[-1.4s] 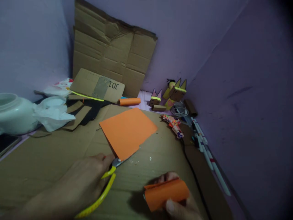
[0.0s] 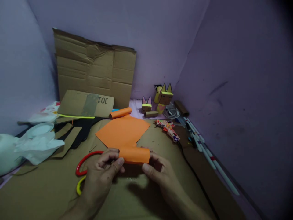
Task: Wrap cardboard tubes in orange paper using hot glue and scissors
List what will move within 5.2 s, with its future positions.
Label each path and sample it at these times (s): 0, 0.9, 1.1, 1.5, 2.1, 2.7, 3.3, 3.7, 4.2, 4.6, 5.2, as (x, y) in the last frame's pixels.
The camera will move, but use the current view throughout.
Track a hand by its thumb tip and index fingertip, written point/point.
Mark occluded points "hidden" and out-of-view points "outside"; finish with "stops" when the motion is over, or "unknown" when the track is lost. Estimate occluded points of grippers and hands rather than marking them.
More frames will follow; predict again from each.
orange paper-wrapped cardboard tube: (134, 155) (134, 160) (135, 162) (135, 165) (125, 157) (121, 154) stops
colorful patterned hot glue gun: (168, 128) (168, 128) (168, 128) (168, 128) (167, 126) (169, 123) (163, 138) (150, 154) (149, 154) (147, 157) (147, 158)
left hand: (125, 158)/(122, 165) (127, 159)/(121, 167) (129, 161)/(121, 167) (135, 171)/(129, 157) (123, 159)/(120, 150) (120, 157)/(117, 148) (121, 155)/(118, 147) (120, 156)/(115, 148) (120, 157)/(117, 148) (122, 158)/(119, 150) (121, 158)/(119, 150)
right hand: (142, 166)/(138, 158) (138, 171)/(141, 152) (137, 169)/(135, 163) (135, 173)/(138, 156) (167, 133)/(169, 134) (167, 132)/(170, 131) (160, 153)/(163, 161) (151, 167)/(146, 159) (150, 166)/(146, 160) (149, 170)/(141, 164) (148, 171)/(142, 167)

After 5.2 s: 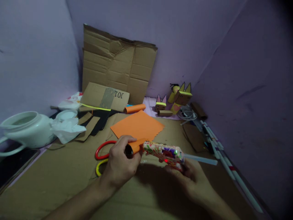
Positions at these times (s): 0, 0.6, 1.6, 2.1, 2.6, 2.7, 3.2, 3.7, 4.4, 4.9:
orange paper-wrapped cardboard tube: (137, 147) (136, 145) (137, 145) (142, 152) (147, 158) (148, 159) (151, 162) (152, 163) (152, 162) (154, 167)
colorful patterned hot glue gun: (165, 153) (168, 150) (171, 144) (175, 134) (176, 137) stops
left hand: (138, 150)/(136, 142) (137, 148)/(134, 140) (136, 148)/(132, 140) (142, 153)/(138, 147) (147, 161)/(142, 152) (147, 162)/(142, 152) (148, 166)/(144, 157) (149, 167)/(148, 160) (147, 167)/(150, 162) (147, 173)/(153, 170)
right hand: (165, 166)/(157, 161) (165, 162)/(160, 156) (170, 155)/(168, 150) (176, 139)/(175, 141) (165, 166)/(161, 141) (161, 170)/(157, 146) (159, 170)/(158, 156) (158, 170)/(159, 160) (164, 159)/(156, 152) (159, 169)/(156, 159)

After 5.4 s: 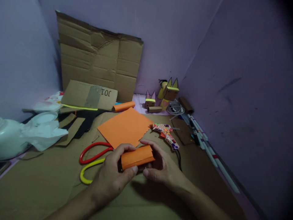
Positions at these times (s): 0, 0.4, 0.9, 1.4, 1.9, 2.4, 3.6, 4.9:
orange paper-wrapped cardboard tube: (137, 158) (139, 160) (140, 164) (138, 158) (140, 159) (140, 160) (135, 175) (139, 169)
left hand: (136, 166)/(135, 151) (137, 166)/(137, 153) (139, 168)/(141, 158) (127, 156)/(125, 155) (120, 144)/(119, 154) (119, 148)/(115, 136) (132, 164)/(134, 148) (132, 171)/(138, 165)
right hand: (143, 173)/(141, 143) (142, 167)/(142, 159) (141, 171)/(144, 160) (143, 162)/(146, 153) (143, 162)/(146, 153) (143, 163)/(145, 153) (141, 179)/(135, 151) (143, 173)/(140, 163)

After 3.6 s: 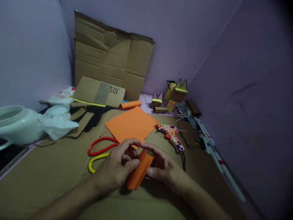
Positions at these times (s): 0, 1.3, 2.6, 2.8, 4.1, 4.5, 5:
orange paper-wrapped cardboard tube: (141, 170) (144, 165) (144, 172) (146, 180) (151, 151) (146, 156) (146, 155)
left hand: (138, 160)/(140, 145) (137, 166)/(142, 161) (135, 180)/(143, 167) (136, 185)/(145, 170) (143, 158)/(139, 148) (146, 160)/(146, 158) (144, 158)/(147, 155)
right hand: (148, 174)/(141, 148) (147, 169)/(145, 160) (149, 179)/(145, 166) (151, 181)/(148, 166) (156, 155)/(151, 147) (147, 161)/(142, 157) (150, 160)/(148, 154)

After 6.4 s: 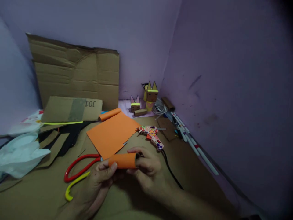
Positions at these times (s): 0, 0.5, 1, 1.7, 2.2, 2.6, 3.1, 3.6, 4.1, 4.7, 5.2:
orange paper-wrapped cardboard tube: (124, 161) (126, 155) (120, 173) (133, 166) (141, 160) (144, 144) (141, 156) stops
red and yellow handled scissors: (92, 166) (92, 166) (92, 166) (95, 169) (87, 174) (101, 170) (119, 166) stops
left hand: (120, 163)/(125, 159) (123, 168)/(114, 146) (129, 180)/(130, 167) (88, 178)/(100, 160) (88, 181)/(91, 171) unknown
right hand: (129, 170)/(127, 172) (136, 157)/(127, 153) (130, 177)/(123, 153) (125, 175)/(125, 166) (138, 175)/(132, 163) (140, 155)/(135, 149) (140, 173)/(133, 162) (143, 175)/(135, 165) (142, 172)/(138, 164) (142, 168)/(137, 160) (141, 170)/(134, 161)

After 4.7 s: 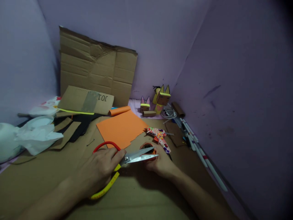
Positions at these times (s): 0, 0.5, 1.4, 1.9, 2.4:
right hand: (148, 166)/(144, 158) (147, 168)/(141, 158) (147, 164)/(143, 154) (149, 160)/(145, 150) (149, 156)/(146, 149)

